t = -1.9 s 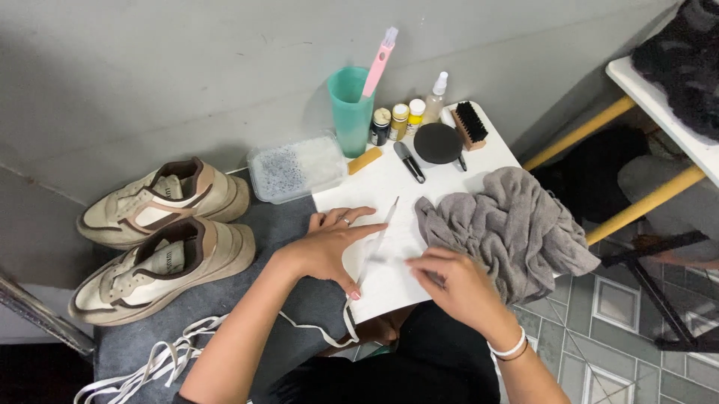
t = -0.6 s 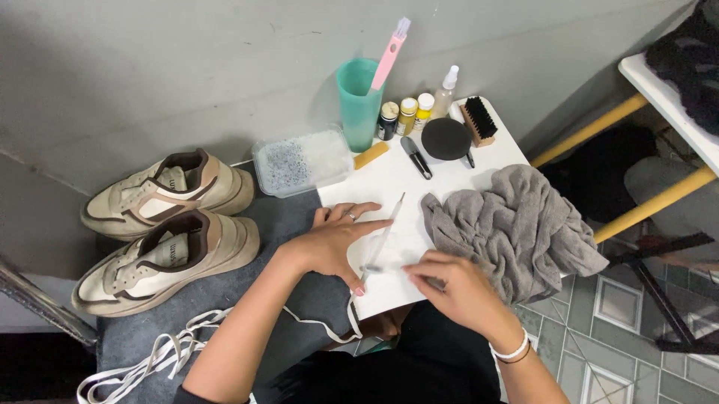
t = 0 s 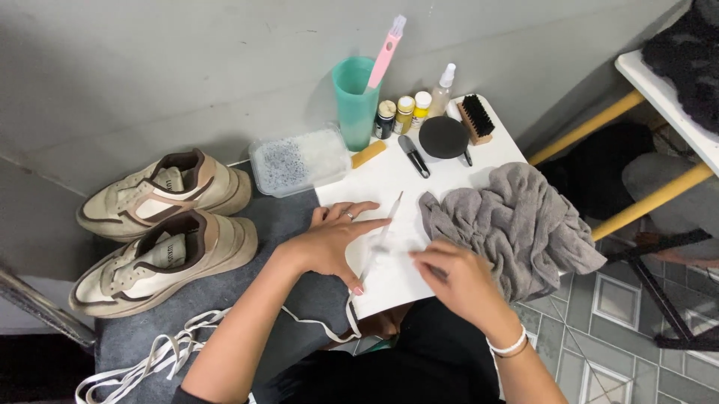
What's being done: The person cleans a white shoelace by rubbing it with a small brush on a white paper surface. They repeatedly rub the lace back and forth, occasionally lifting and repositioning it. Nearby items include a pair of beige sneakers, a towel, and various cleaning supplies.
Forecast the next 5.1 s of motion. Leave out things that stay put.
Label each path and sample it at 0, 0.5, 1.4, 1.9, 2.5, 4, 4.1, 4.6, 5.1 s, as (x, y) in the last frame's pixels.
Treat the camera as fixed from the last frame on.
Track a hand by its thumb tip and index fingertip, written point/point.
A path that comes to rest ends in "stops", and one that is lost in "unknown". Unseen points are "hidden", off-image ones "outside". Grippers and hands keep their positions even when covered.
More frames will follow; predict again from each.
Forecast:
right hand: (419, 267)/(409, 265) (419, 272)/(407, 275) (421, 267)/(407, 268) (419, 270)/(408, 270) (424, 260)/(413, 259) (422, 261)/(415, 251) (417, 270)/(408, 259) (414, 274)/(404, 263) (417, 267)/(408, 257)

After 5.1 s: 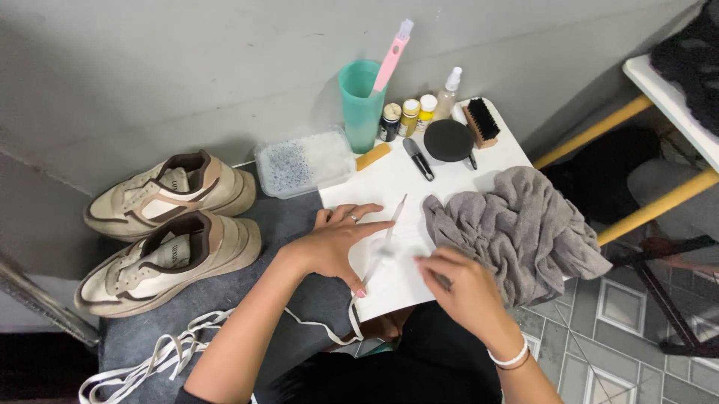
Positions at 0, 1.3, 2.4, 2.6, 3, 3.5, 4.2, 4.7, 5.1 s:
small toothbrush: (410, 258) (408, 242) (421, 251) (413, 266) (408, 278) (413, 250) (358, 182) (375, 193) (345, 186)
left hand: (358, 300)/(394, 224) (365, 302)/(390, 224) (364, 305)/(391, 225) (359, 301)/(393, 224) (358, 301)/(393, 225) (365, 306)/(390, 224) (367, 307)/(381, 227) (366, 305)/(388, 222) (365, 301)/(375, 231)
right hand: (421, 271)/(412, 261) (422, 251)/(415, 256) (431, 266)/(423, 260) (425, 283)/(416, 266) (421, 291)/(409, 278) (428, 263)/(413, 255) (373, 197)/(361, 188) (396, 210)/(384, 204) (361, 195)/(348, 188)

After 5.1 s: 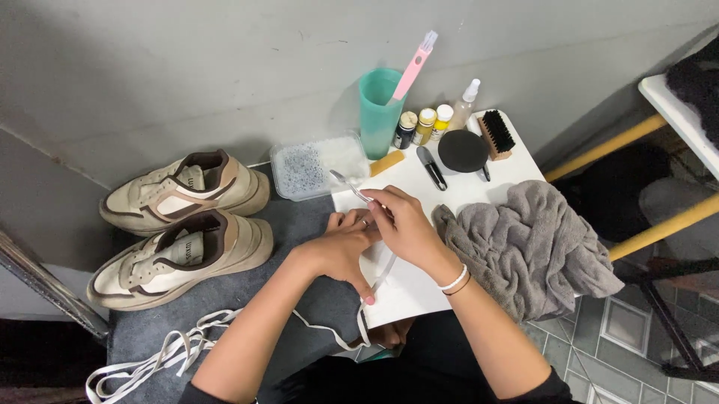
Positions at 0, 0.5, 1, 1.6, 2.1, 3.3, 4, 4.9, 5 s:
small toothbrush: (358, 192) (369, 200) (424, 207) (398, 219) (396, 212) (464, 197) (352, 155) (436, 231) (436, 243)
white shoelace: (377, 282) (378, 281) (380, 286) (380, 283) (371, 268) (377, 290) stops
left hand: (374, 308)/(385, 238) (377, 312)/(390, 235) (378, 315)/(394, 227) (369, 298)/(369, 297) (351, 286)/(359, 304) (372, 256)/(379, 247) (369, 224)/(368, 221) (364, 215)/(369, 212) (368, 217)/(376, 211)
right hand: (375, 201)/(361, 194) (384, 213)/(373, 204) (431, 224)/(422, 220) (415, 223)/(413, 227) (420, 213)/(409, 214) (486, 209)/(468, 201) (366, 161)/(369, 168) (454, 249)/(442, 233) (450, 263)/(441, 246)

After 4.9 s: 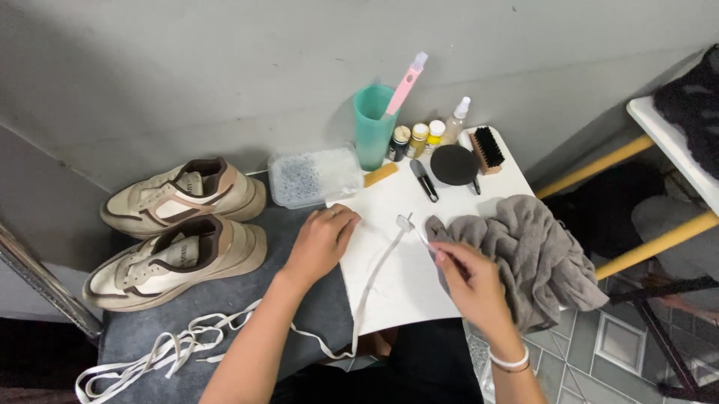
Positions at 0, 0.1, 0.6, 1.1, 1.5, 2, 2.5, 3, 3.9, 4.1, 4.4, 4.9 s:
small toothbrush: (424, 240) (423, 252) (429, 255) (430, 254) (420, 266) (410, 271) (414, 264) (409, 269) (416, 262) (418, 263) (411, 271) (411, 273)
left hand: (355, 223)/(360, 220) (358, 225)/(366, 219) (358, 293)/(389, 228) (360, 304)/(391, 228) (361, 307)/(399, 235) (361, 313)/(397, 237) (362, 313)/(393, 253) (365, 315)/(397, 239) stops
right hand: (440, 258)/(429, 242) (436, 272)/(428, 255) (443, 270)/(430, 257) (446, 270)/(435, 256) (436, 282)/(423, 266) (425, 287)/(413, 274) (431, 283)/(420, 266) (429, 283)/(417, 273) (430, 281)/(423, 267) (434, 278)/(426, 265) (427, 286)/(417, 273) (429, 286)/(417, 275)

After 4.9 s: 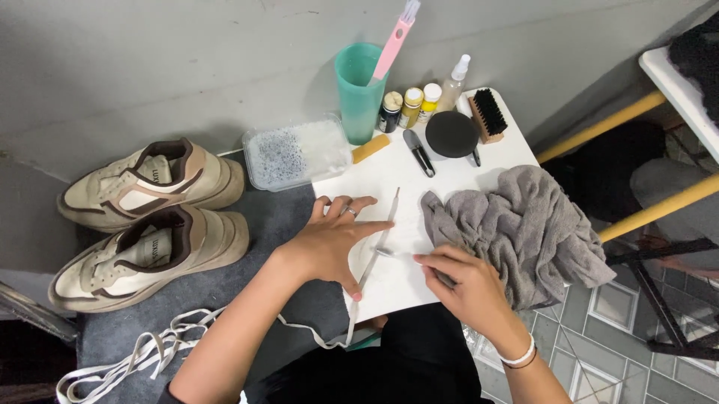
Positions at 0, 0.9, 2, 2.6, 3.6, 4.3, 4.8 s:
right hand: (426, 270)/(414, 258) (420, 282)/(408, 271) (420, 282)/(412, 268) (427, 272)/(417, 258) (418, 281)/(408, 265) (429, 269)/(422, 252) (417, 282)/(408, 266)

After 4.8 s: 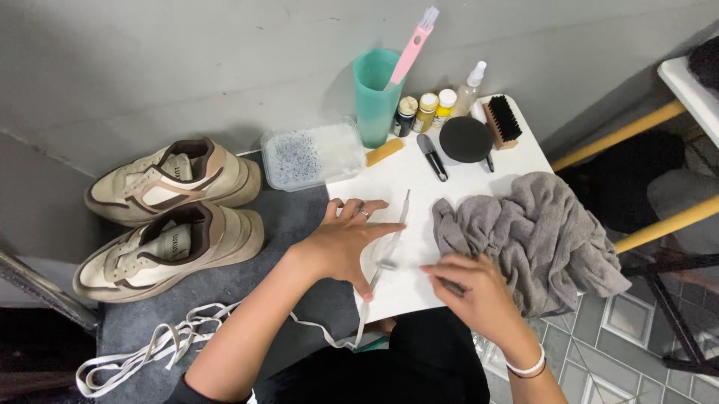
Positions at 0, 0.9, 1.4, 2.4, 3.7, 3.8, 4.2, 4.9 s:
small toothbrush: (411, 267) (419, 260) (426, 253) (424, 258) (426, 252) (417, 258) (418, 258) (418, 264)
right hand: (428, 284)/(419, 268) (432, 279)/(423, 264) (443, 267)/(433, 256) (440, 273)/(427, 270) (438, 269)/(426, 260) (437, 271)/(421, 266) (430, 277)/(424, 260) (431, 283)/(421, 270)

